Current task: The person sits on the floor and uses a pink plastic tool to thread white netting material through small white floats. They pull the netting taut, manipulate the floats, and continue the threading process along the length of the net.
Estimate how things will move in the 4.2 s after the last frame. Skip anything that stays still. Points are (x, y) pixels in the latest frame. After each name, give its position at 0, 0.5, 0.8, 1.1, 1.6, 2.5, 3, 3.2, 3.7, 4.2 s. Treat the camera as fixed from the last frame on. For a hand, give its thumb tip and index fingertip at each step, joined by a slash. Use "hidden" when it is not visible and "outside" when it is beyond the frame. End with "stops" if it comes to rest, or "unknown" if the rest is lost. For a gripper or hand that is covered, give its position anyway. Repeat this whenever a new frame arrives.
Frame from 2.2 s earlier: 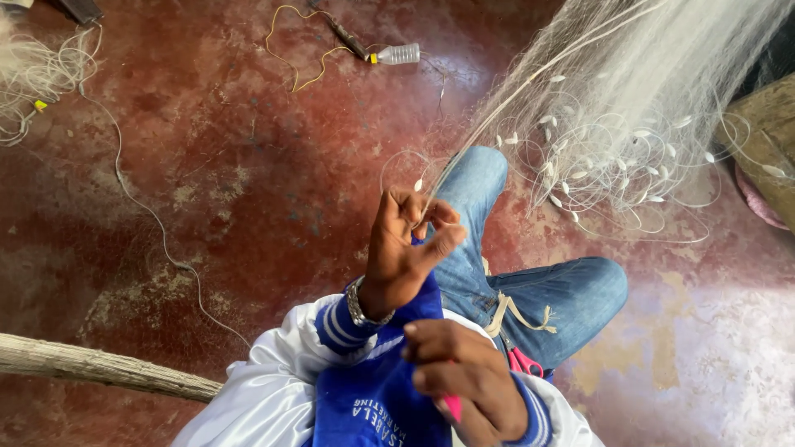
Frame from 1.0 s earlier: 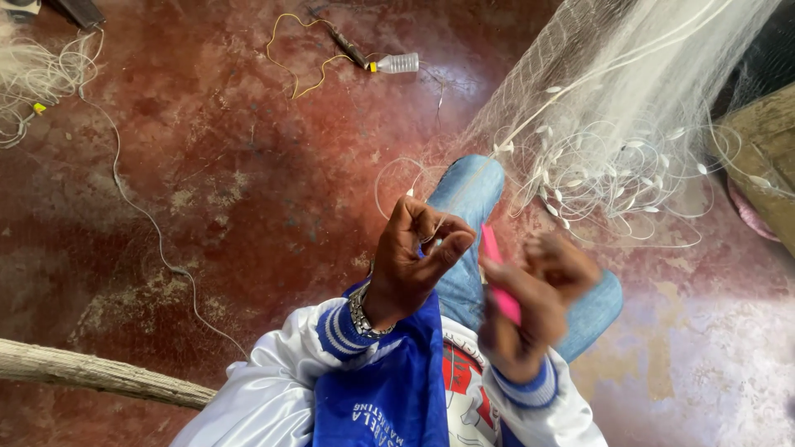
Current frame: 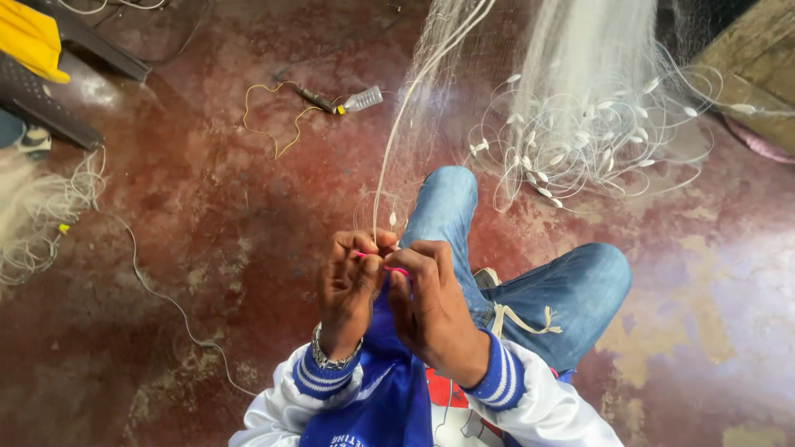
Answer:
pink plastic netting needle: (383, 264) (366, 260) (367, 271) (371, 279) (368, 288) (383, 341) (372, 341) (370, 333) (367, 330) (380, 329)
white fishing net with floats: (578, 93) (538, 87) (531, 94) (531, 109) (478, 95) (463, 109) (465, 105) (459, 103) (470, 107) (471, 115)
pink-handled scissors: (515, 372) (515, 372) (519, 371) (521, 370) (525, 369) (407, 296) (394, 298) (395, 296) (407, 287) (414, 283)
left hand: (372, 260)/(371, 252) (337, 236)/(340, 237) (336, 245)/(346, 246) (340, 265)/(354, 258) (342, 268)/(351, 260) (378, 314)/(382, 316) (370, 319)/(375, 317) (355, 308)/(369, 305) (351, 302)/(359, 298) (370, 311)/(371, 308)
right hand: (396, 281)/(394, 257) (522, 342)/(525, 313) (517, 355)/(521, 334) (513, 364)/(524, 355) (536, 375)/(539, 356) (470, 293)/(463, 285) (449, 291)/(441, 271) (450, 289)/(441, 274) (448, 285)/(443, 280) (436, 293)/(436, 279)

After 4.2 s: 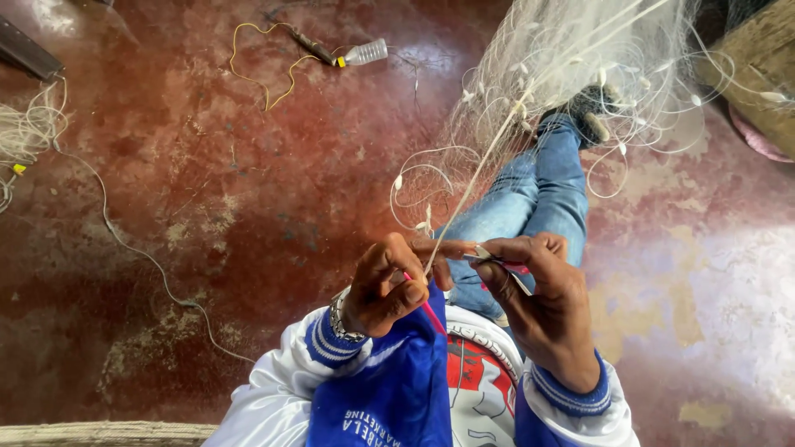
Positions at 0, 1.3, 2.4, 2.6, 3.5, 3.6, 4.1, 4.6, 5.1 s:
pink plastic netting needle: (426, 307) (425, 301) (324, 191) (325, 193) (397, 217) (394, 215) (470, 174) (370, 251) (395, 196)
white fishing net with floats: (565, 68) (567, 73) (417, 137) (418, 141) (619, 80) (617, 71) (592, 77) (579, 80) (566, 77)
pink-handled scissors: (501, 263) (492, 264) hidden hidden (556, 325) stops
left hand: (418, 287)/(415, 283) (419, 283)/(418, 280) (295, 158)/(295, 164) (298, 160)/(296, 165) (390, 195)/(381, 205) (396, 202)/(381, 206) (228, 175)/(213, 174) (197, 230)/(163, 215) (399, 250)/(387, 189)
right hand: (482, 270)/(482, 255) (470, 262)/(470, 253) (523, 322)/(520, 312) (514, 315)/(511, 300) (402, 247)/(406, 200) (394, 238)/(392, 199) (451, 186)/(459, 188) (373, 267)/(371, 265) (371, 210)/(370, 214)

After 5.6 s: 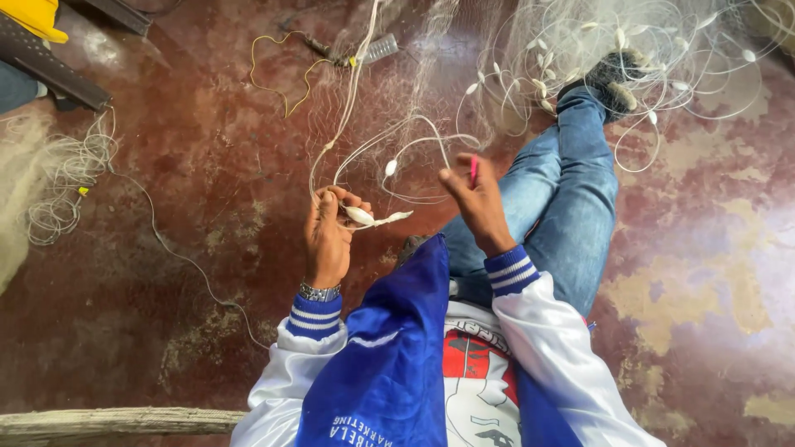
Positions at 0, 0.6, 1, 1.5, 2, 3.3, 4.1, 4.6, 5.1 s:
pink plastic netting needle: (473, 171) (476, 180) (438, 206) (455, 202) (457, 204) (529, 191) (574, 218) (518, 257) (513, 259)
white fishing net with floats: (559, 56) (537, 62) (533, 74) (534, 71) (543, 70) (557, 33) (554, 17) (577, 5) outside
left hand: (325, 196)/(340, 195) (295, 197)/(306, 194) (411, 218)/(398, 205) (399, 191)/(377, 174) (393, 175)/(382, 176) (403, 202)/(401, 193) (225, 215)/(217, 211) (223, 304)/(220, 303) (219, 304)/(219, 299)
right hand: (440, 173)/(457, 157) (448, 184)/(453, 182) (400, 211)/(409, 216) (424, 210)/(427, 213) (434, 210)/(435, 212) (515, 177)/(519, 175) (572, 223)/(577, 218) (515, 266)/(512, 255) (514, 267)/(510, 261)

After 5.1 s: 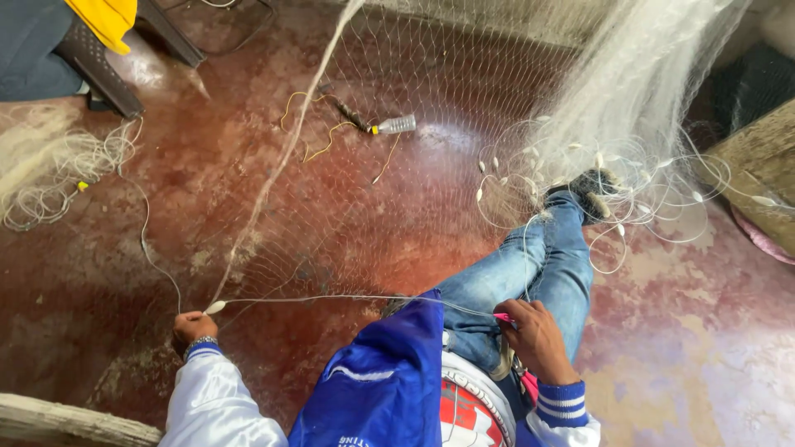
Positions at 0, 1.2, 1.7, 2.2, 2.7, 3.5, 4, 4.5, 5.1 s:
pink plastic netting needle: (502, 317) (394, 285) (469, 265) (598, 267) (626, 282) (620, 304) (625, 301) (547, 242) (490, 308)
white fishing net with floats: (609, 112) (625, 115) (625, 115) (625, 115) (625, 115) (625, 115) (635, 96) (668, 86) (723, 126)
left hand: (201, 318)/(203, 312) (320, 350)/(323, 343) (455, 203)/(451, 194) (497, 157)/(484, 143) (573, 112)/(559, 80) (550, 96)/(538, 56) (525, 92)/(524, 94) (409, 202)/(411, 206) (498, 225)/(492, 223)
right hand: (502, 325)/(499, 318) (376, 292)/(366, 281) (455, 260)/(446, 255) (582, 256)/(567, 254) (613, 269)/(594, 271) (607, 289)/(587, 290) (610, 286)/(592, 287) (535, 236)/(525, 234) (465, 302)/(464, 314)

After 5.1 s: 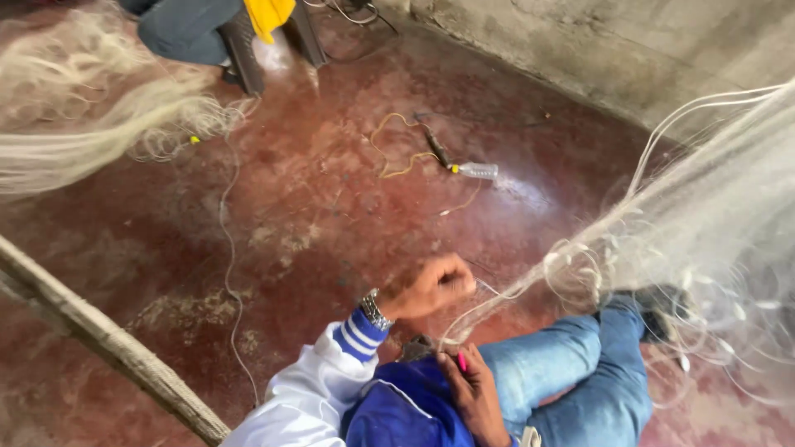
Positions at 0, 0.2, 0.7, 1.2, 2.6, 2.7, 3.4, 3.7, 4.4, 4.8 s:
pink plastic netting needle: (462, 363) (397, 364) (457, 253) (429, 272) (376, 265) (349, 302) (390, 295) hidden hidden hidden
white fishing net with floats: (683, 211) (619, 178) (704, 171) (728, 159) (733, 172) (724, 169) (686, 180) (662, 194) (639, 184) (634, 187)
left hand: (475, 285)/(468, 280) (473, 270)/(473, 224) (342, 207)/(357, 210) (315, 209)/(331, 210) (321, 238)/(338, 238) (312, 212)/(326, 214) (320, 203)/(321, 194) (276, 196)/(283, 200) (393, 249)/(400, 256) (381, 223)/(386, 228)
right hand: (437, 355)/(436, 367) (383, 362)/(371, 356) (436, 255)/(452, 228) (407, 275)/(408, 273) (376, 280)/(372, 244) (357, 318)/(340, 278) (391, 300)/(369, 273) (414, 267)/(398, 269) (388, 291)/(391, 260) (362, 358)/(340, 305)

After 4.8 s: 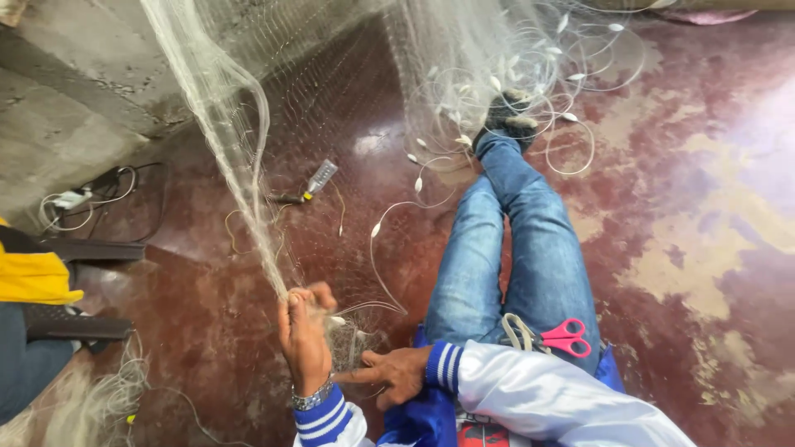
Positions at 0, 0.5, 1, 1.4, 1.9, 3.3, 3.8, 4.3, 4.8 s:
white fishing net with floats: (460, 75) (460, 77) (458, 65) (466, 68) (465, 49) (449, 3) (456, 13) (466, 43) (446, 121)
left hand: (290, 299)/(302, 294) (271, 363)/(290, 357) (283, 310)/(289, 295) (239, 328)/(256, 316) (314, 341)/(337, 340) (279, 347)/(305, 345) (220, 331)/(243, 324) (238, 317)/(260, 328) (229, 325)/(239, 323)
right hand: (381, 406)/(330, 377) (390, 273)/(387, 262) (370, 423)/(322, 401) (383, 406)/(336, 387) (377, 317)/(354, 287) (364, 295)/(361, 267) (391, 379)/(368, 381) (395, 391)/(383, 391) (387, 311)/(374, 292)

